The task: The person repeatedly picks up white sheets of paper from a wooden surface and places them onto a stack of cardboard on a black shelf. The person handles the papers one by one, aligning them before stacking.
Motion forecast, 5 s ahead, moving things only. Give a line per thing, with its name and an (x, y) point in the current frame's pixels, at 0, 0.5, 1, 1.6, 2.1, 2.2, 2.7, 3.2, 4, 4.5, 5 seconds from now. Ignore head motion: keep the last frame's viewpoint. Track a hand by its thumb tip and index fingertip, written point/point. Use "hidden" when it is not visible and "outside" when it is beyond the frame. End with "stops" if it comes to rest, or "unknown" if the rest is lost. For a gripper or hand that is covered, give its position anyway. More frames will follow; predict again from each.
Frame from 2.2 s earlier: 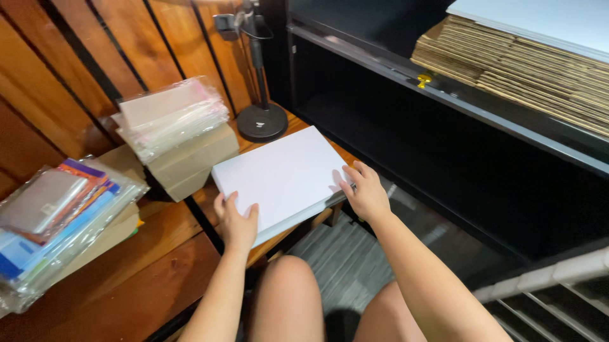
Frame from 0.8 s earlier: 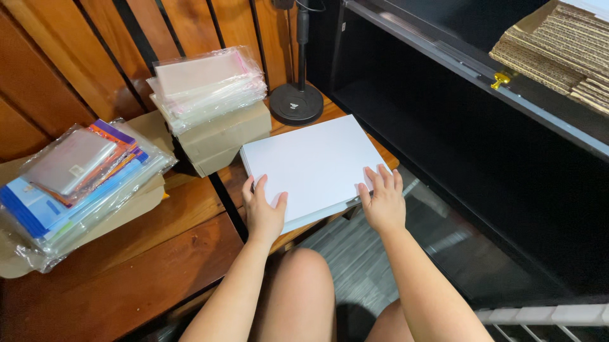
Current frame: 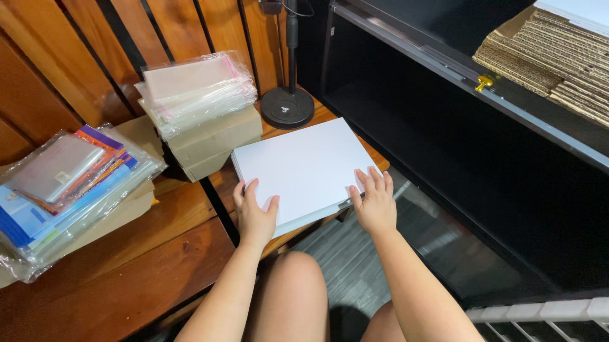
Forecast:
right hand: (351, 187)/(359, 174) (351, 186)/(359, 174) (351, 188)/(359, 174) (352, 187)/(359, 174) (352, 188)/(360, 174) (351, 188)/(359, 173) (351, 187)/(359, 174) (352, 188)/(359, 174) (352, 188)/(359, 174) (352, 188)/(360, 174) (366, 181)/(383, 172)

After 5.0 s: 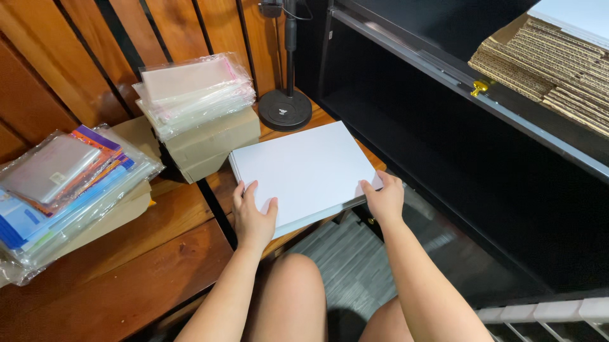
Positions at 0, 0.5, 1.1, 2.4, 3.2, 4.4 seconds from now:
white paper sheet: (304, 174) (321, 176) (333, 171) (333, 169) (331, 166) (336, 118)
left hand: (275, 201)/(255, 185) (293, 200)/(272, 181) (301, 194)/(273, 170) (298, 192)/(270, 170) (287, 183)/(264, 169) (263, 160)/(229, 131)
right hand: (362, 183)/(379, 174) (379, 187)/(390, 181) (389, 189)/(404, 186) (388, 188)/(403, 186) (402, 189)/(400, 185) (436, 151)/(434, 141)

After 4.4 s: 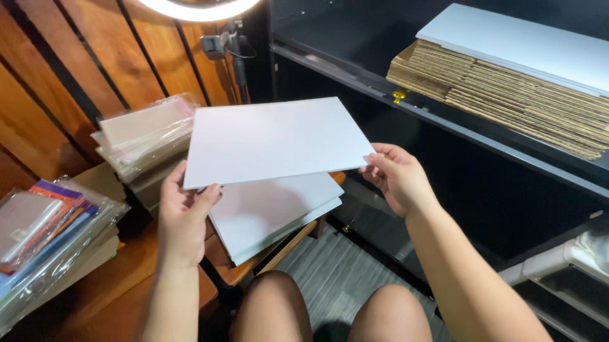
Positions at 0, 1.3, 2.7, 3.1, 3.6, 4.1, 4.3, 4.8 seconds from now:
white paper sheet: (276, 140) (539, 14) (534, 41) (534, 42) (466, 49) stops
left hand: (218, 185)/(184, 164) (445, 27)/(427, 5) (442, 39)/(437, 29) (434, 36)/(437, 30) (411, 52)/(407, 30) (291, 201)/(289, 195) (250, 223)/(245, 215) (237, 230)/(211, 219)
right hand: (367, 155)/(366, 147) outside outside outside outside (428, 184)/(428, 175) (377, 197)/(377, 191) (330, 203)/(335, 192)

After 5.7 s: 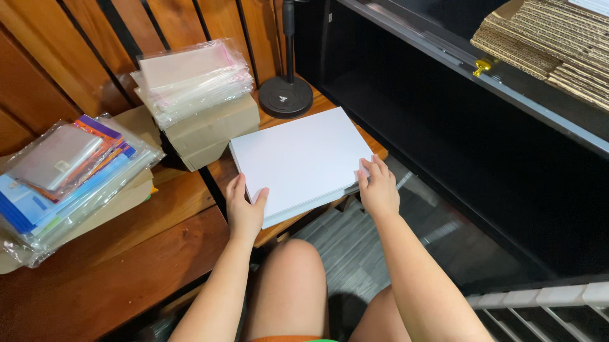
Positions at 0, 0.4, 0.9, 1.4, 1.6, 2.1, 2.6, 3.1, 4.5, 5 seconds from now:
right hand: (359, 171)/(363, 164) (359, 171)/(364, 164) (360, 171)/(363, 164) (361, 172)/(364, 165) (361, 171)/(364, 164) (361, 171)/(364, 164) (361, 172)/(364, 164) (362, 172)/(365, 164) (358, 172)/(381, 160) (369, 173)/(386, 162)

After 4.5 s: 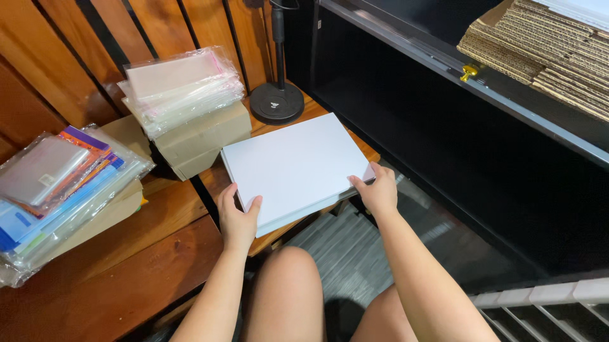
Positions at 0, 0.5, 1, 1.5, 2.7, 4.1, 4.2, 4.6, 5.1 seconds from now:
white paper sheet: (296, 167) (304, 168) (317, 164) (320, 162) (322, 157) (327, 157) (328, 156) (324, 142) (328, 102)
left hand: (260, 197)/(234, 186) (259, 194)/(243, 185) (272, 189)/(251, 176) (269, 184)/(255, 174) (276, 185)/(256, 165) (278, 183)/(260, 165) (279, 181)/(259, 164) (264, 167)/(246, 149) (250, 145)/(211, 108)
right hand: (350, 178)/(373, 166) (361, 179)/(377, 168) (373, 179)/(390, 171) (375, 179)/(390, 174) (385, 179)/(390, 176) (393, 182)/(394, 178) (395, 183)/(397, 177) (405, 179)/(403, 170) (452, 145)/(445, 130)

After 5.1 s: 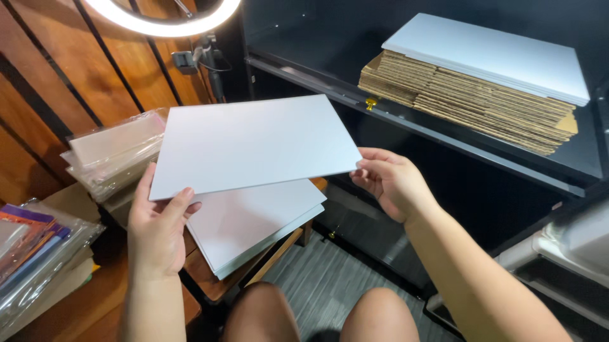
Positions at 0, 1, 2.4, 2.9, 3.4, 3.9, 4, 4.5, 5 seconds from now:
white paper sheet: (255, 144) (468, 18) (485, 48) (484, 48) (483, 49) (473, 55) stops
left hand: (193, 191)/(153, 164) (375, 45)/(358, 20) (411, 48)/(407, 42) (406, 46)/(406, 42) (401, 45)/(402, 33) (327, 154)/(325, 143) (296, 178)/(294, 167) (231, 243)/(224, 234) (233, 246)/(196, 234)
right hand: (359, 163)/(354, 153) (587, 83)/(584, 70) (582, 87)/(578, 89) (567, 92)/(580, 88) (582, 89)/(603, 83) (484, 153)/(479, 142) (435, 172)/(431, 162) (322, 210)/(320, 198) (292, 217)/(296, 203)

